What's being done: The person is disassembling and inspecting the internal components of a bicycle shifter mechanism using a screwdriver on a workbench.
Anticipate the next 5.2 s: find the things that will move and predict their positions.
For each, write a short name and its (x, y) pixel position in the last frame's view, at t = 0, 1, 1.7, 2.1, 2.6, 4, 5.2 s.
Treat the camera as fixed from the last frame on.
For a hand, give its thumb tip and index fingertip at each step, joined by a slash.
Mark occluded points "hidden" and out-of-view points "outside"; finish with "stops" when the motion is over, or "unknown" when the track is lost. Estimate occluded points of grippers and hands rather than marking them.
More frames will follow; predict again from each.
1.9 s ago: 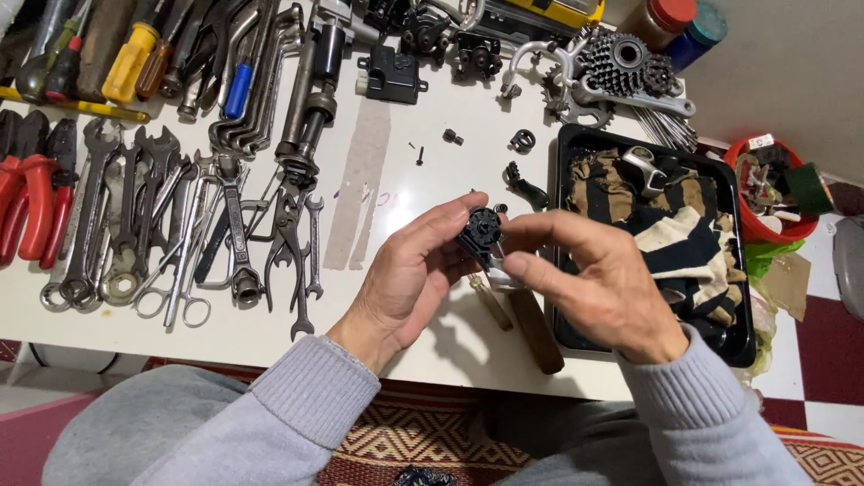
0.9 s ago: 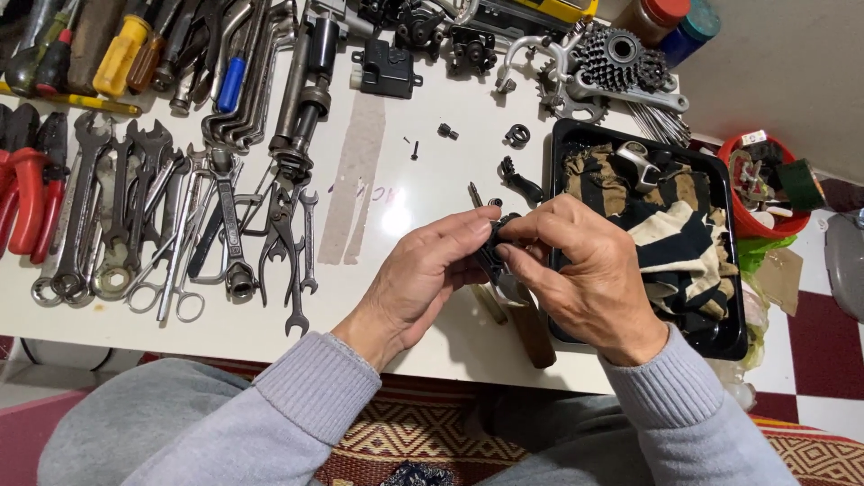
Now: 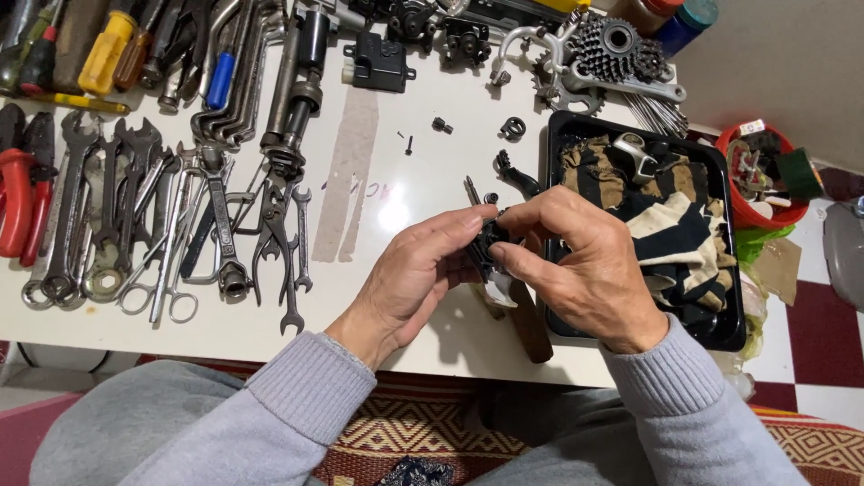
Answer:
silver shifter housing: (493, 265) (496, 273) (497, 270) (495, 268) (497, 267) (486, 259) (473, 212)
small black washer: hidden hidden hidden hidden hidden (509, 220) (516, 196)
shiny copper-coloured ring: hidden hidden hidden hidden hidden (481, 235) (504, 241)
black plastic cable spool: (483, 250) (488, 253) (488, 251) (488, 249) (490, 247) (479, 240) (457, 211)
left hand: (477, 223)/(499, 212) (479, 224)/(503, 217) (479, 223)/(502, 213) (477, 221)/(502, 212) (480, 221)/(503, 214) (462, 215)/(487, 210) (501, 217)/(478, 179)
right hand: (497, 245)/(501, 229) (503, 246)/(502, 230) (503, 248)/(505, 226) (504, 248)/(499, 215) (511, 247)/(512, 235) (523, 228)/(518, 220) (547, 191)/(497, 203)

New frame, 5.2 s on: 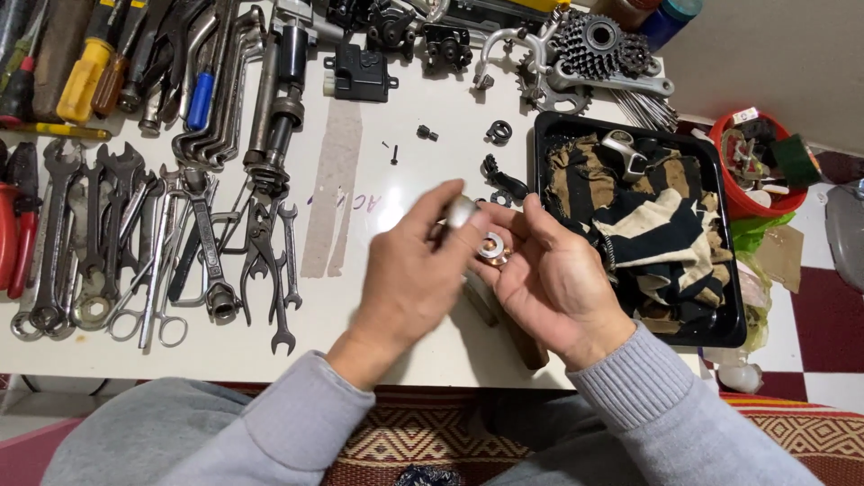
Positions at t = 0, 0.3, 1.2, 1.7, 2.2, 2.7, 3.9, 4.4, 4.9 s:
silver shifter housing: (456, 219) (441, 237) (452, 248) (461, 255) stops
shiny copper-coloured ring: (491, 246) (492, 234) (473, 206) (463, 190) stops
black plastic cable spool: (442, 219) (437, 212) (448, 227) (454, 232) stops
left hand: (483, 223)/(461, 185) (416, 192)/(435, 185) (427, 199)/(457, 204) (440, 200)/(463, 207) (441, 204)/(463, 213) (436, 197)/(466, 206) stops
right hand: (531, 194)/(482, 208) (504, 207)/(477, 201) (496, 193)/(461, 179) (463, 231)/(457, 215) (459, 230)/(453, 225) (482, 221)/(468, 210) (476, 229)/(469, 215) (478, 243)/(467, 208) (475, 258)/(466, 209)

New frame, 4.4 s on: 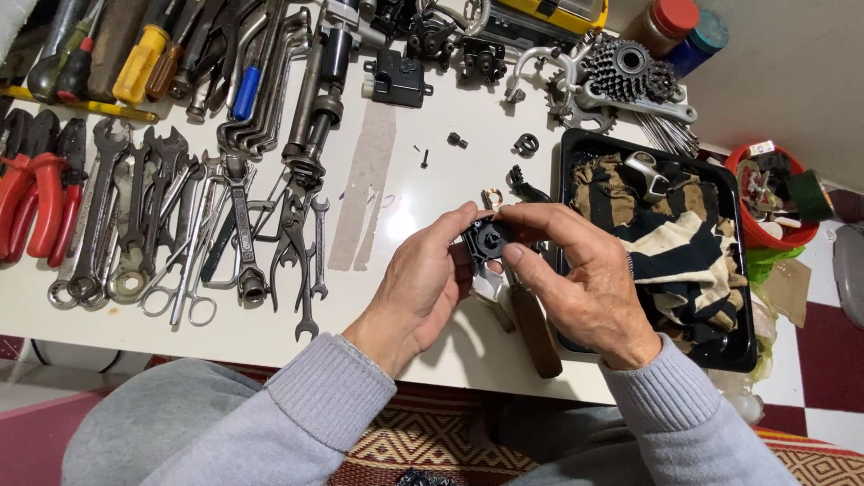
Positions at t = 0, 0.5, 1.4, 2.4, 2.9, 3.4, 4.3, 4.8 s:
silver shifter housing: (486, 262) (484, 259) (481, 252) (478, 246) (477, 244) (479, 234) (478, 235) (502, 235)
black plastic cable spool: (486, 240) (487, 239) (483, 229) (478, 224) (473, 222) (469, 218) (480, 215) (502, 226)
left hand: (466, 203)/(497, 214) (465, 199)/(495, 216) (461, 189)/(493, 208) (458, 206)/(486, 201) (449, 196)/(484, 211) (448, 199)/(473, 208) (455, 206)/(478, 190) (483, 215)/(500, 195)
right hand: (507, 245)/(499, 211) (502, 260)/(497, 212) (512, 243)/(503, 211) (477, 296)/(484, 252) (483, 284)/(486, 245) (504, 262)/(492, 231) (496, 272)/(496, 228) (501, 251)/(510, 234)

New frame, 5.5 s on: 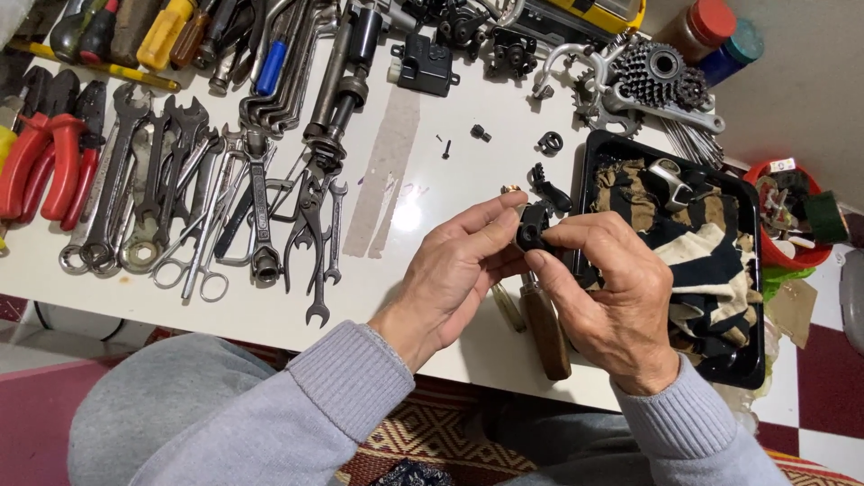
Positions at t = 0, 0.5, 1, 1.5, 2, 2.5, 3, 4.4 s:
black plastic cable spool: (532, 227) (536, 230) (535, 229) (536, 230) (537, 231) (537, 230) (538, 231) (549, 244)
left hand: (514, 216)/(529, 196) (518, 219)/(534, 200) (515, 219)/(531, 202) (517, 219)/(533, 205) (517, 219)/(535, 206) (517, 220)/(534, 205) (518, 221)/(533, 205) (492, 208)/(514, 197)
right hand: (534, 250)/(544, 238) (537, 252)/(550, 240) (541, 251)/(555, 239) (544, 252)/(554, 240) (545, 250)/(554, 240) (545, 251)/(556, 240) (546, 252)/(561, 238) (514, 244)/(521, 234)

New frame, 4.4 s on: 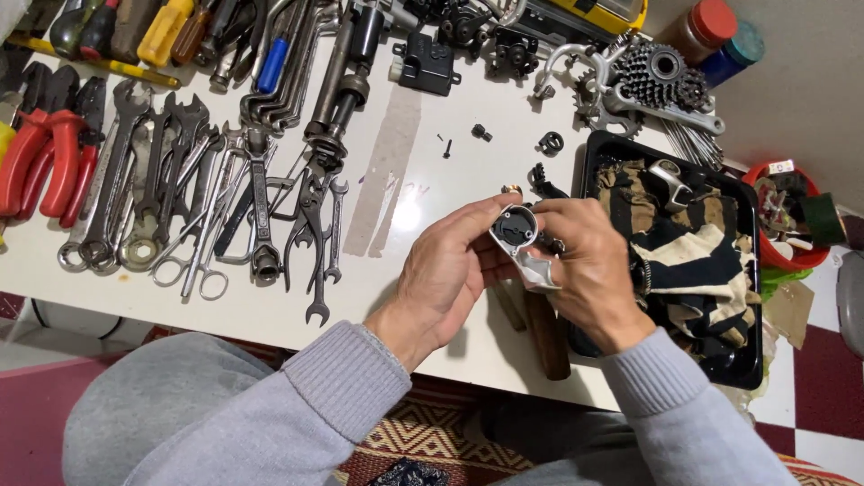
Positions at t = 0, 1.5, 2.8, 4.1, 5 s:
silver shifter housing: (522, 243) (535, 237) (544, 271) (516, 246) (536, 244)
left hand: (493, 206)/(515, 195) (505, 212)/(519, 193) (525, 238)/(538, 219) (489, 215)/(501, 206) (508, 210)/(511, 196)
right hand: (515, 243)/(522, 233) (533, 258)/(539, 227) (549, 259)/(539, 254) (546, 216)/(543, 210) (517, 267)/(521, 236)

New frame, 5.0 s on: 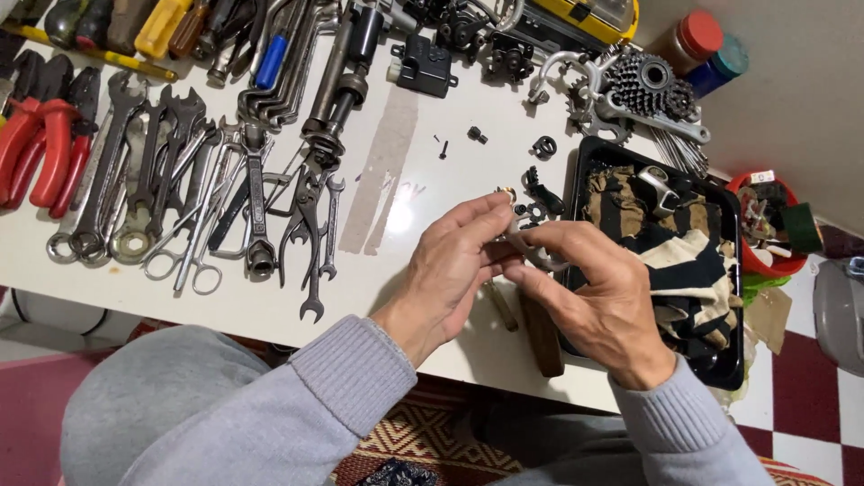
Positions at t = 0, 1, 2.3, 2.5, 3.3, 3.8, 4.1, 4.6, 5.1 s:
silver shifter housing: (531, 244) (547, 227) stops
left hand: (504, 211)/(507, 198) (521, 209)/(535, 207) (528, 214)/(536, 211) stops
right hand: (512, 267)/(517, 237) (576, 242)/(558, 237) (573, 249)/(565, 247) stops

